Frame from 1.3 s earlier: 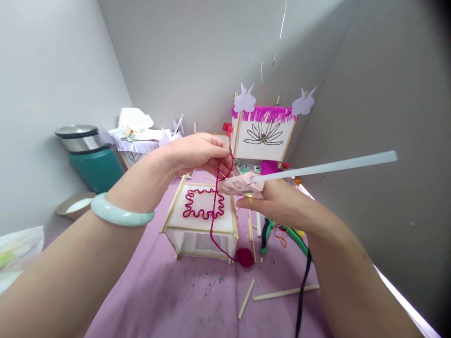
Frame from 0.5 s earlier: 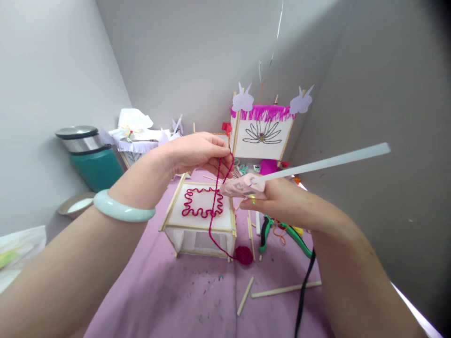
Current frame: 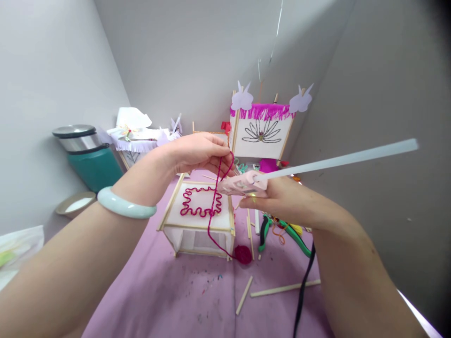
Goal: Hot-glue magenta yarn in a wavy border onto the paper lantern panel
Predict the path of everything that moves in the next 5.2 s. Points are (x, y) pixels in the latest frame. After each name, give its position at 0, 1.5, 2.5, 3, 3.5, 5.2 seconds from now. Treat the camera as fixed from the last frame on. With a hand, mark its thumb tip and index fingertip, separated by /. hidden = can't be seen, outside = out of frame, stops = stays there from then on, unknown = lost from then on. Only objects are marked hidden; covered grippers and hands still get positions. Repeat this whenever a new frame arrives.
pink hot glue gun: (247, 184) (259, 178) (248, 178) (247, 181) (248, 183) hidden
magenta yarn: (214, 197) (197, 199) (201, 227) hidden hidden (192, 204)
left hand: (233, 155)/(234, 162) (221, 167)/(217, 172) (208, 218)/(202, 233) unknown
right hand: (242, 200)/(223, 189) (253, 196)/(239, 187) (240, 196)/(224, 182) (244, 201)/(225, 188) (244, 202)/(226, 191) unknown

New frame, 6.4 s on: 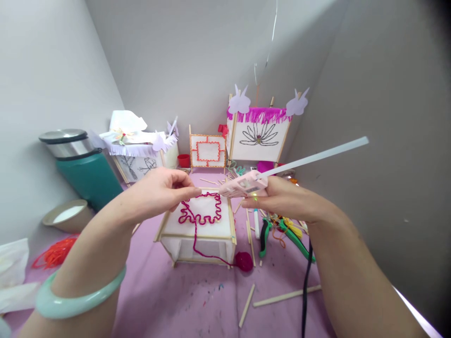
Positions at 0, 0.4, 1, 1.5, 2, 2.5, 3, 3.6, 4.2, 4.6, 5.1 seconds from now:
pink hot glue gun: (247, 184) (244, 183) (242, 181) (243, 181) (241, 181) (241, 181) (241, 182) (240, 182) (242, 182) (242, 181) (251, 172)
left hand: (204, 191)/(190, 200) (198, 199)/(198, 204) (197, 200)/(189, 211) (198, 199)/(190, 210) (201, 202)/(194, 215) (199, 196)/(190, 209) (199, 197)/(191, 210) (200, 195)/(193, 208) (199, 196)/(192, 209) (200, 201)/(195, 211) (195, 200)/(196, 200)
right hand: (240, 202)/(227, 192) (240, 203)/(223, 188) (241, 202)/(225, 189) (242, 202)/(226, 186) (239, 203)/(220, 186) (241, 203)/(223, 190) (241, 202)/(225, 191) (242, 202)/(225, 190) (242, 201)/(226, 191) (243, 201)/(224, 189) (245, 191)/(237, 179)

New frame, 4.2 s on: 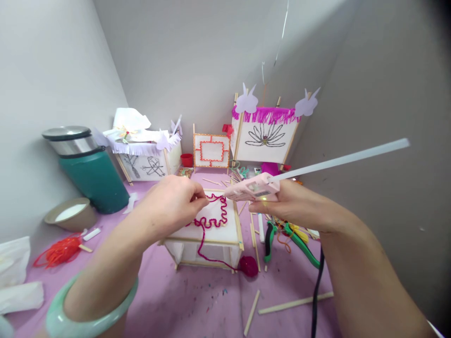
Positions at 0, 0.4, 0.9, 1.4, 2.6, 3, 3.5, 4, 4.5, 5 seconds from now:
pink hot glue gun: (256, 188) (257, 187) (265, 176) (289, 249) (291, 288) stops
long wooden stick: hidden hidden hidden hidden (252, 226) (304, 166) (312, 133) (297, 141) (289, 142) (288, 143)
left hand: (205, 199)/(197, 211) (205, 204)/(200, 213) (201, 203)/(201, 202) (198, 203)/(203, 196) (205, 207)/(203, 206) (200, 199)/(201, 205) (207, 189)/(213, 191) (203, 197)/(212, 202) (201, 204)/(208, 209) (194, 195)/(203, 201)
right hand: (251, 206)/(233, 194) (251, 206)/(232, 192) (254, 194)/(245, 182) (292, 258)/(287, 248) (244, 222)/(247, 217) (291, 181)/(287, 182) (268, 162)/(267, 168) (259, 164)/(259, 168) (258, 166)/(257, 171) (257, 165)/(256, 170)

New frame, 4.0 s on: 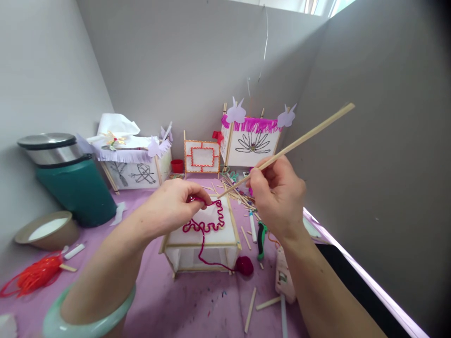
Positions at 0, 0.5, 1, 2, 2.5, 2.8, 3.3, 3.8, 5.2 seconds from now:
long wooden stick: (284, 152) (277, 153) (277, 153) (274, 158) (272, 160) (282, 157) (286, 155) (300, 172) hidden
left hand: (203, 203)/(210, 207) (201, 209)/(208, 214) (193, 201)/(200, 207) (187, 204)/(196, 207) (183, 206)/(193, 209) (186, 204)/(194, 208) (189, 202)/(192, 207) (187, 203)/(189, 204) (184, 205)/(190, 201)
right hand: (254, 171)/(254, 175) (252, 173)/(252, 177) (252, 172)/(251, 177) (257, 169)/(256, 173) (259, 169)/(257, 172) (266, 165)/(265, 169) (268, 167)/(266, 169) (291, 175)/(289, 178) (315, 282)/(313, 288)

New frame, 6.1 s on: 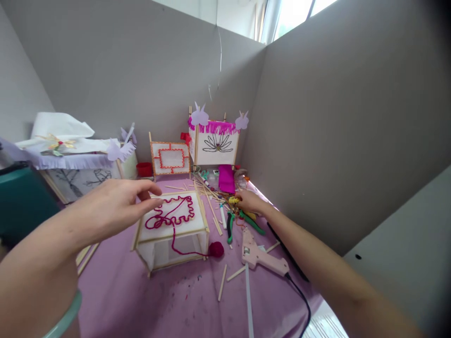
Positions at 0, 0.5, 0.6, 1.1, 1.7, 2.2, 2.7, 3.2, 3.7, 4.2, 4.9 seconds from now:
black-handled scissors: hidden hidden (238, 197) (258, 195) (229, 192) (219, 198) (218, 198) (209, 198) stops
left hand: (162, 198)/(160, 199) (161, 196)/(159, 199) (160, 195)/(159, 198) (176, 205)/(168, 213) (176, 201)/(169, 209) (177, 198)/(169, 207) (171, 195)/(171, 202) (174, 190)/(173, 199) stops

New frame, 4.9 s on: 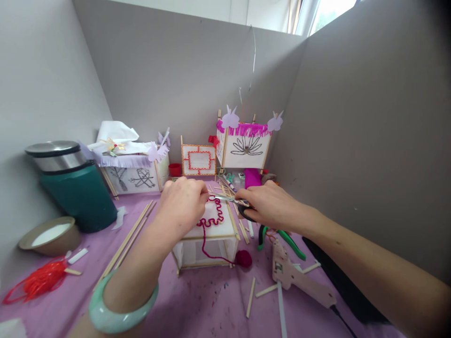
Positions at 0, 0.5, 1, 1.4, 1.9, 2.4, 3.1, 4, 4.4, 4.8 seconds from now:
magenta yarn: (204, 231) (204, 231) (204, 230) (201, 238) (199, 272) stops
black-handled scissors: (236, 202) (235, 202) (237, 199) (260, 189) (229, 295) outside (278, 145) (231, 174) stops
left hand: (206, 191)/(205, 199) (211, 194)/(210, 203) (207, 193)/(208, 200) (180, 263)/(190, 271) (240, 276)/(255, 307) (280, 309)/(297, 273) (217, 159)/(222, 187) (185, 181)/(184, 187) stops
right hand: (247, 207)/(238, 201) (246, 207)/(236, 202) (249, 204)/(240, 200) (264, 199)/(256, 183) (257, 326)/(237, 290) outside/(306, 312) (283, 140)/(275, 142) (229, 168)/(231, 172) stops

